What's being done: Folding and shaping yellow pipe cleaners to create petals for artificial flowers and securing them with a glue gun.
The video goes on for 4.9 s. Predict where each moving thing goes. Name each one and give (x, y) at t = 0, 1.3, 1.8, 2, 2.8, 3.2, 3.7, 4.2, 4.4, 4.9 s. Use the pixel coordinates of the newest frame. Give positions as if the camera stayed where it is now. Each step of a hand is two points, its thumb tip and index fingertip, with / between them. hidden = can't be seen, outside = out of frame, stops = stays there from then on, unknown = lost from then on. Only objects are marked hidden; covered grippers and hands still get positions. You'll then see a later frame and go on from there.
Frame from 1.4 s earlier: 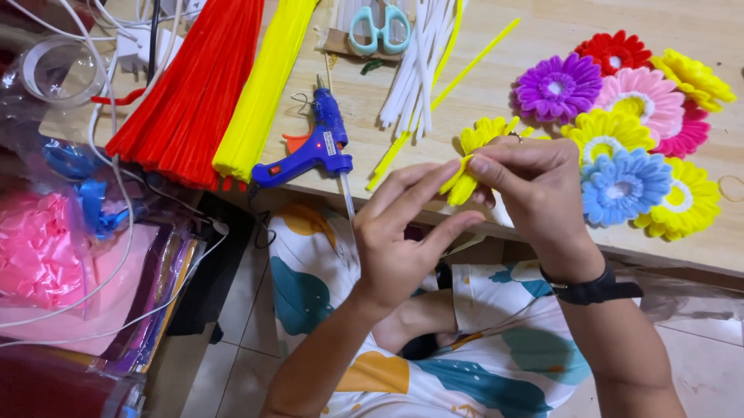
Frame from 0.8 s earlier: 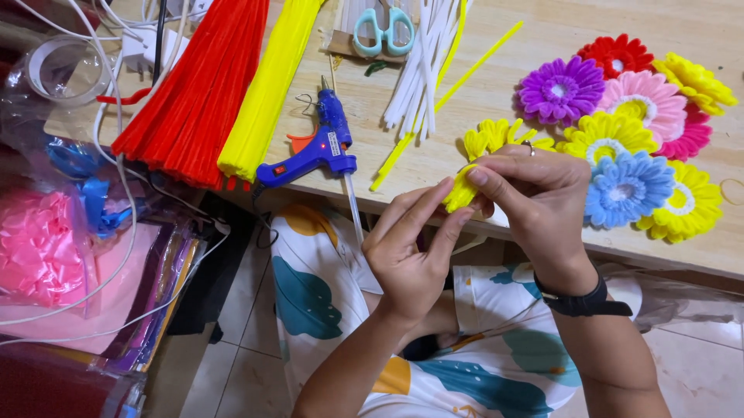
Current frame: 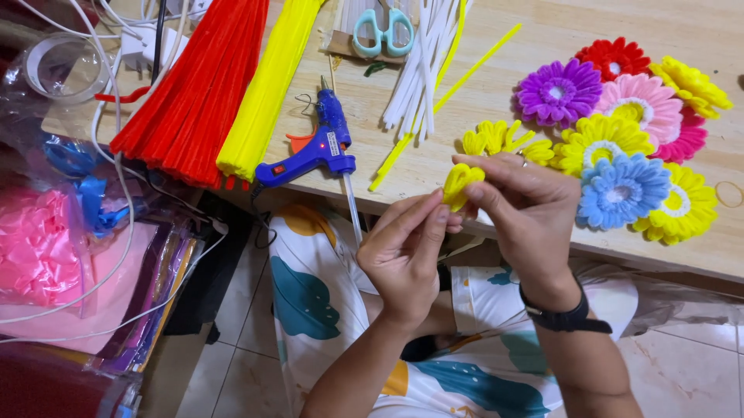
yellow looped pipe cleaner bud on a stick: (460, 186) (461, 193) (452, 201) (453, 198) (442, 198) (462, 219) (478, 198) (474, 203) (477, 205) (462, 217)
left hand: (445, 211)/(440, 192) (448, 214)/(443, 198) (456, 220)/(447, 198) (452, 214)/(447, 196) (443, 211)/(451, 211) (454, 239)/(463, 223) (442, 218)/(432, 199) (476, 214)/(474, 203) (475, 213)/(475, 194) (455, 212)/(456, 211)
right hand: (463, 182)/(462, 159) (457, 211)/(461, 207) (461, 213)/(451, 215) (458, 221)/(453, 217) (468, 230)/(477, 188) (452, 245)/(445, 236) (461, 210)/(472, 196) (455, 216)/(457, 216) (465, 220)/(458, 219) (466, 225)/(463, 221)

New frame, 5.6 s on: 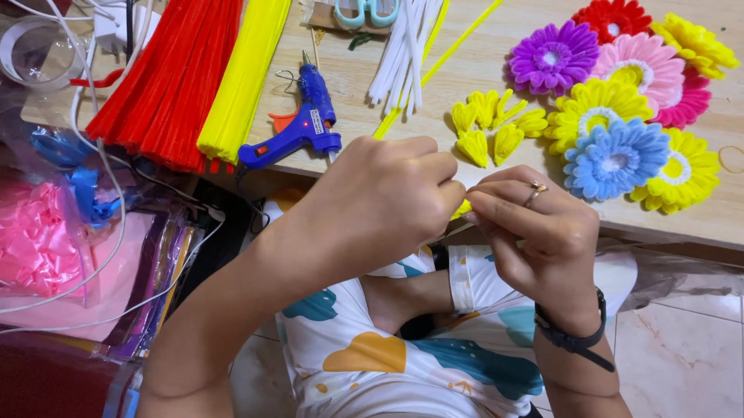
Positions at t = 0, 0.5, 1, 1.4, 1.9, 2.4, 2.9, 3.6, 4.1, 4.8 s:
yellow looped pipe cleaner bud on a stick: (462, 208) (457, 185) (458, 184) (466, 182) (449, 189) (449, 187) (466, 214) (468, 215) (462, 233) (451, 227)
left hand: (435, 187)/(419, 209) (434, 190)/(429, 181) (436, 198)/(464, 164) (448, 201)/(474, 168) (454, 184)/(462, 185) (453, 194)/(463, 197) (467, 215)/(483, 217) (455, 215)/(468, 192) (453, 244)/(451, 221) (448, 222)/(445, 214)
right hand: (476, 207)/(468, 204) (464, 200)/(465, 196) (460, 200)/(459, 194) (466, 192)/(463, 199) (454, 221)/(434, 232) (452, 209)/(445, 240) (472, 240)/(449, 243) (460, 234)/(447, 246) (469, 253)/(442, 243) (451, 241)/(429, 251)

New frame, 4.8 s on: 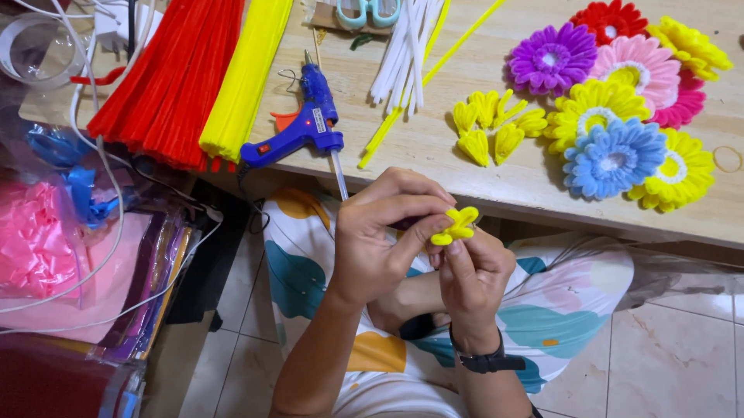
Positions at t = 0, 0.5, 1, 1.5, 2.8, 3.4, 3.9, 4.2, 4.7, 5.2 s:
yellow looped pipe cleaner bud on a stick: (455, 225) (467, 206) (466, 211) (484, 196) (468, 208) (462, 200) (476, 217) (483, 220) (482, 220) (485, 203)
left hand: (453, 219)/(450, 212) (459, 223)/(476, 203) (472, 219)/(458, 246) (464, 186)/(482, 179) (459, 202)/(475, 189) (453, 211)/(465, 216) (463, 226)/(463, 242) (470, 229)/(469, 249) (472, 230)/(467, 251) (475, 221)/(474, 228)
right hand: (454, 240)/(432, 249) (462, 229)/(453, 258) (463, 234)/(451, 260) (477, 214)/(456, 233) (464, 226)/(447, 252) (452, 228)/(444, 239) (496, 224)/(487, 209) (503, 227)/(491, 213) (502, 223)/(489, 218) (489, 211)/(483, 203)

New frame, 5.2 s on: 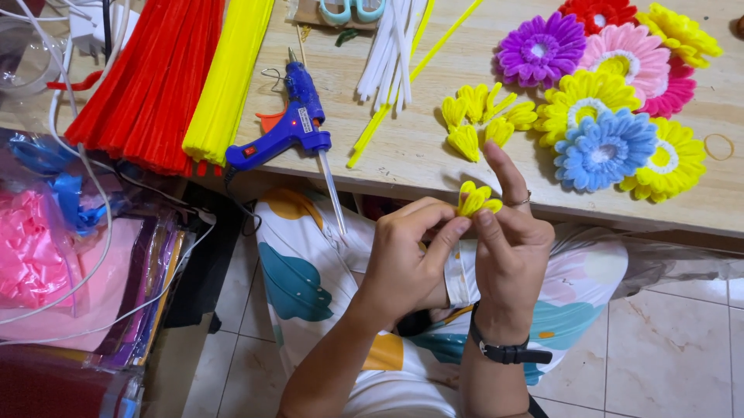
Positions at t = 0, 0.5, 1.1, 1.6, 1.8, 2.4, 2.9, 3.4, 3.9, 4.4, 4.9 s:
yellow looped pipe cleaner bud on a stick: (475, 201) (476, 209) (470, 203) (462, 233) (468, 229) (446, 225) (450, 220) (457, 218) (465, 220) (452, 204) (464, 217)
left hand: (466, 219)/(466, 226) (467, 219)/(461, 242) (450, 218)/(442, 192) (440, 215)/(450, 218) (444, 210)/(452, 209) (448, 202)/(446, 204) (434, 235)/(434, 211) (435, 225)/(445, 216) (437, 225)/(450, 219) (437, 216)/(446, 211) (449, 231)/(454, 228)
right hand: (480, 209)/(473, 201) (465, 221)/(468, 214) (450, 222)/(463, 205) (445, 242)/(449, 242) (450, 235)/(453, 236) (470, 240)/(463, 215) (462, 223)/(459, 213) (454, 215)/(465, 208) (464, 221)/(471, 220) (467, 208)/(461, 199) (477, 215)/(477, 208)

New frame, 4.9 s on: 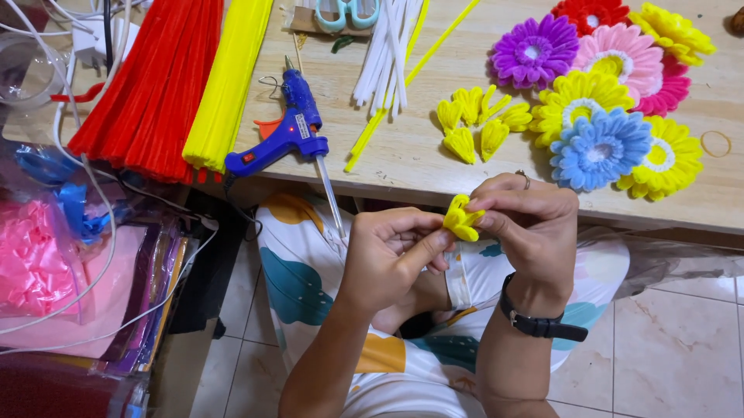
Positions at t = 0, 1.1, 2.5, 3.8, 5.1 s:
yellow looped pipe cleaner bud on a stick: (462, 218) (463, 207) (459, 228) (449, 205) (457, 201)
left hand: (446, 232)/(451, 229) (451, 225)/(453, 219) (446, 204)/(452, 212) (460, 202)/(457, 218) (467, 212)/(461, 199)
right hand: (474, 215)/(474, 209) (470, 214)/(469, 207) (436, 245)/(450, 236) (440, 225)/(452, 225) (446, 217)/(451, 228)

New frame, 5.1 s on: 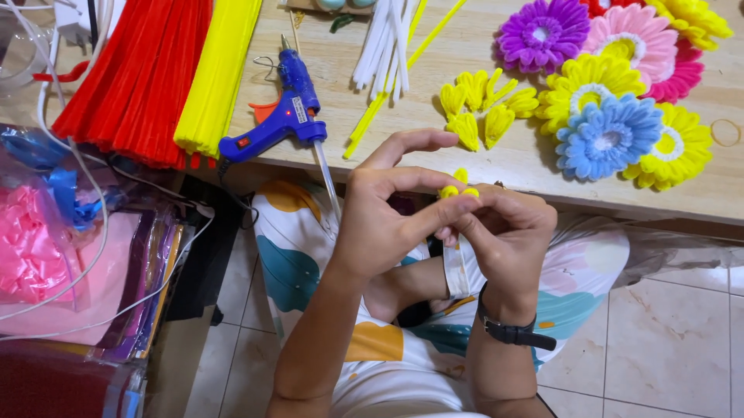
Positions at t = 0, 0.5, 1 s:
left hand: (470, 199)/(464, 185) (469, 178)/(470, 185) (464, 179)/(463, 191)
right hand: (448, 204)/(453, 216) (463, 215)/(439, 237) (463, 212)/(438, 227)

